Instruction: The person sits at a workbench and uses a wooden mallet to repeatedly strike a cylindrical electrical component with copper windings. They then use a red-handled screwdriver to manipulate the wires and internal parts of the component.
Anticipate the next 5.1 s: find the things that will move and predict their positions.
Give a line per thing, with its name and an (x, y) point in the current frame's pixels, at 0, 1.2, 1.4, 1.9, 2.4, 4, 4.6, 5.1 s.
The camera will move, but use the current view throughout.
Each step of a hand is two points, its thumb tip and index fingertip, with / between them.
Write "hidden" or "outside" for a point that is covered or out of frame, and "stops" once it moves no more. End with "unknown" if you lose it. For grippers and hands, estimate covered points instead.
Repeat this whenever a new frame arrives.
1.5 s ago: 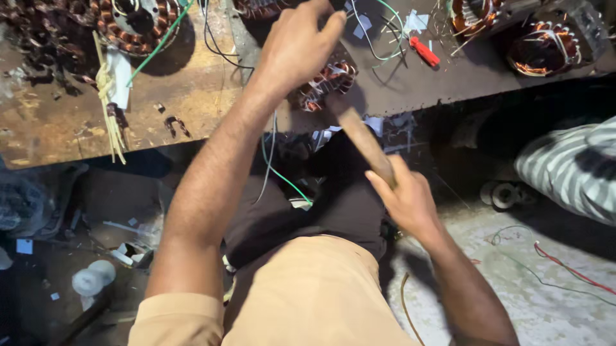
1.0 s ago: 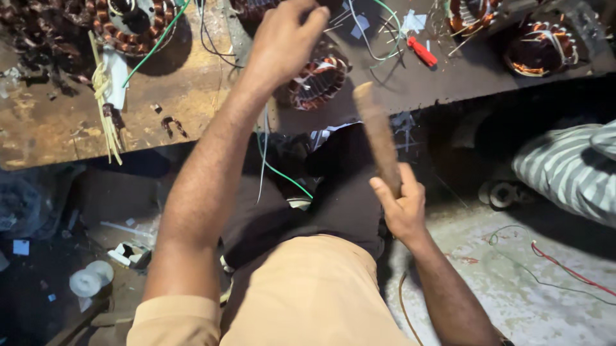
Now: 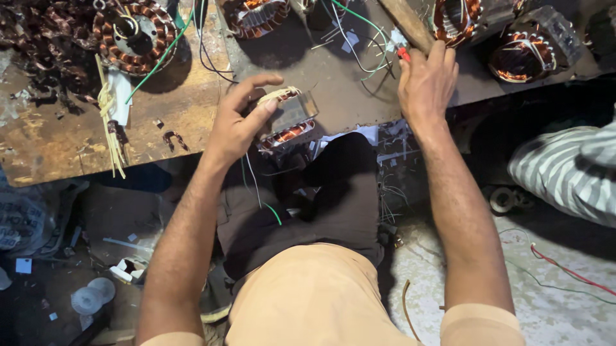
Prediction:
copper-wound motor stator: (285, 118) (307, 108) (310, 106) (304, 112) (310, 111) (315, 106) (318, 105) (322, 105)
wooden mallet stick: (406, 21) (425, 74) stops
red-handled screwdriver: (401, 53) (355, 152) (342, 174) (319, 154) (324, 155) (326, 154) (336, 163) hidden
left hand: (271, 103)/(275, 82) (338, 114)/(309, 58) (338, 119)/(305, 71) (335, 110)/(302, 78) (337, 114)/(311, 82) (337, 110)/(315, 75) (340, 106)/(320, 74) (336, 92)/(314, 72)
right hand: (402, 63)/(412, 55) (356, 151)/(357, 142) (335, 175)/(343, 160) (326, 158)/(324, 152) (331, 156)/(323, 144) (333, 159)/(330, 145) (333, 156)/(328, 146) (323, 156)/(328, 160)

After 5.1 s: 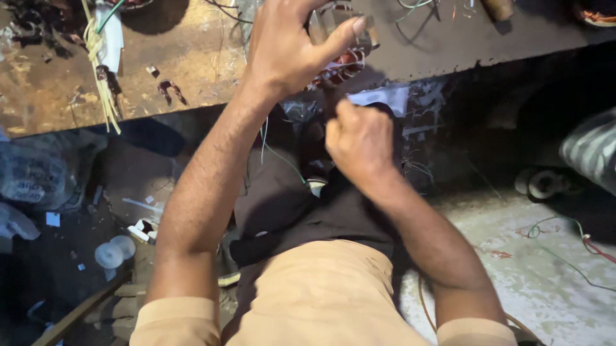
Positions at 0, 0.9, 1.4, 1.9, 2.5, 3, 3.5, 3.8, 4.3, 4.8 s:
copper-wound motor stator: (340, 46) (333, 50) (334, 45) (342, 49) (347, 46) stops
red-handled screwdriver: hidden hidden (334, 107) (337, 106) (341, 105) (343, 109) (345, 113) stops
left hand: (359, 27)/outside (357, 23)/(347, 2) (357, 20)/outside (366, 29)/(358, 2) (379, 35)/(365, 5) (386, 41)/(368, 11) (386, 36)/(371, 1) (389, 42)/(364, 16) (393, 45)/(362, 23) (395, 45)/(382, 14)
right hand: (338, 116)/(344, 122) (303, 151)/(336, 166) (312, 151)/(338, 165) (288, 127)/(324, 144) (314, 148)/(347, 164) (300, 138)/(337, 155) (295, 125)/(331, 140) (311, 159)/(347, 172) (315, 165)/(350, 176) (310, 131)/(344, 147)

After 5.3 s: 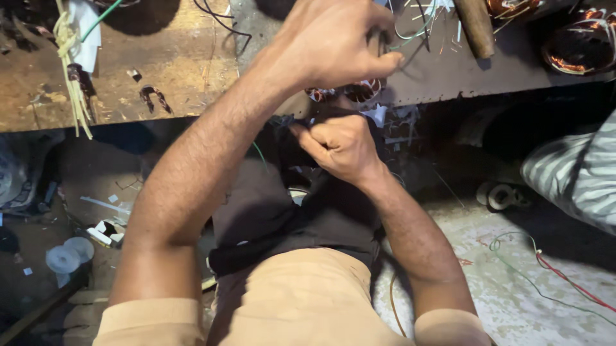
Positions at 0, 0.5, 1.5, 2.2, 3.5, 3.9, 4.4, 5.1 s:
copper-wound motor stator: (351, 63) (347, 73) (347, 74) (347, 75) stops
red-handled screwdriver: (341, 125) (338, 122) (333, 116) (332, 115) (341, 128) stops
left hand: (391, 67)/(380, 42) (399, 82)/(367, 53) (394, 86)/(367, 57) (391, 78)/(365, 56) (386, 97)/(355, 64) (383, 100)/(353, 66) (385, 96)/(356, 66) (382, 94)/(362, 64)
right hand: (296, 134)/(327, 152) (309, 160)/(336, 180) (296, 157)/(331, 172) (298, 154)/(331, 174) (316, 169)/(348, 184) (315, 171)/(347, 183) (315, 171)/(346, 184) (303, 167)/(333, 180)

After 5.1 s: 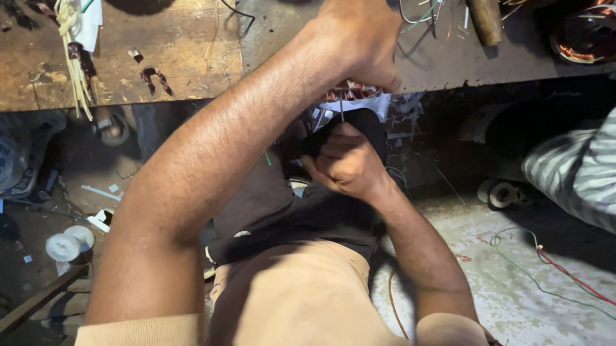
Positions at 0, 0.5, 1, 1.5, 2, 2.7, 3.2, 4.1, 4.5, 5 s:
copper-wound motor stator: (350, 71) (351, 73) (353, 60) (351, 48) (336, 46) (343, 46) (346, 46) (353, 50) (355, 49) (359, 48)
red-handled screwdriver: (343, 117) hidden hidden hidden (329, 109) (327, 107) (329, 108) stops
left hand: (388, 86)/(367, 55) (388, 83)/(366, 59) (391, 89)/(387, 24) (381, 38)/(364, 8) (357, 35)/(351, 8) (362, 39)/(359, 8) (372, 37)/(362, 7) (376, 46)/(371, 9) (378, 44)/(371, 9) (381, 43)/(376, 5)
right hand: (304, 161)/(335, 175) (299, 130)/(327, 147) (298, 126)/(327, 142) (280, 127)/(310, 142) (296, 154)/(324, 170) (283, 147)/(317, 166) (278, 125)/(310, 148) (297, 154)/(331, 172) (290, 153)/(327, 173) (289, 130)/(320, 156)

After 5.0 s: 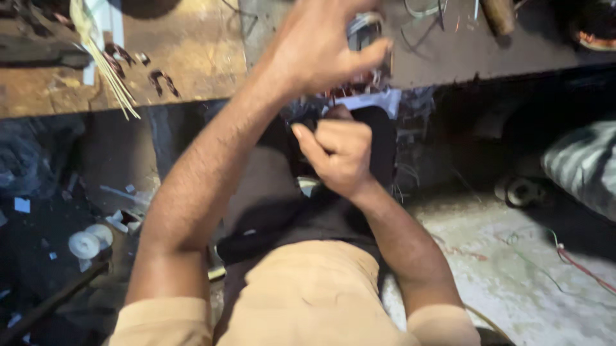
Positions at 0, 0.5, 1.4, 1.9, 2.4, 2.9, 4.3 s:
copper-wound motor stator: (358, 54) (360, 56) (358, 64) (362, 64) (365, 63) (362, 63) (354, 70)
red-handled screwdriver: (335, 116) (335, 112) (344, 119) (341, 114) (347, 119) (353, 124) (344, 132)
left hand: (380, 48)/(373, 12) (383, 49)/(373, 16) (392, 58)/(384, 21) (397, 58)/(390, 22) (398, 58)/(386, 24) (398, 59)/(388, 21) (398, 74)/(377, 43)
right hand: (293, 136)/(324, 160) (296, 152)/(331, 172) (315, 158)/(348, 177) (299, 146)/(333, 167) (302, 134)/(335, 156) (323, 158)/(354, 178) (309, 165)/(339, 186)

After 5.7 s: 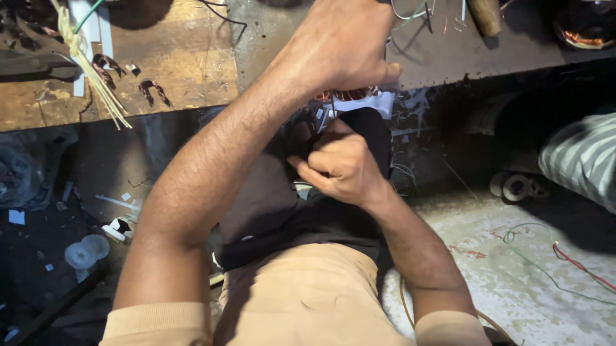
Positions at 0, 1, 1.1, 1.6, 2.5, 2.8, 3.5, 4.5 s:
left hand: (388, 69)/(364, 45) (389, 67)/(368, 45) (388, 68)/(367, 48) (388, 70)/(367, 50) (394, 70)/(377, 37) (399, 59)/(378, 18) (391, 48)/(389, 18) (367, 40)/(368, 22)
right hand: (294, 161)/(329, 174) (290, 134)/(312, 149) (298, 154)/(326, 172) (317, 154)/(349, 174) (295, 126)/(320, 141) (299, 130)/(321, 141) (289, 160)/(325, 177) (312, 158)/(341, 177)

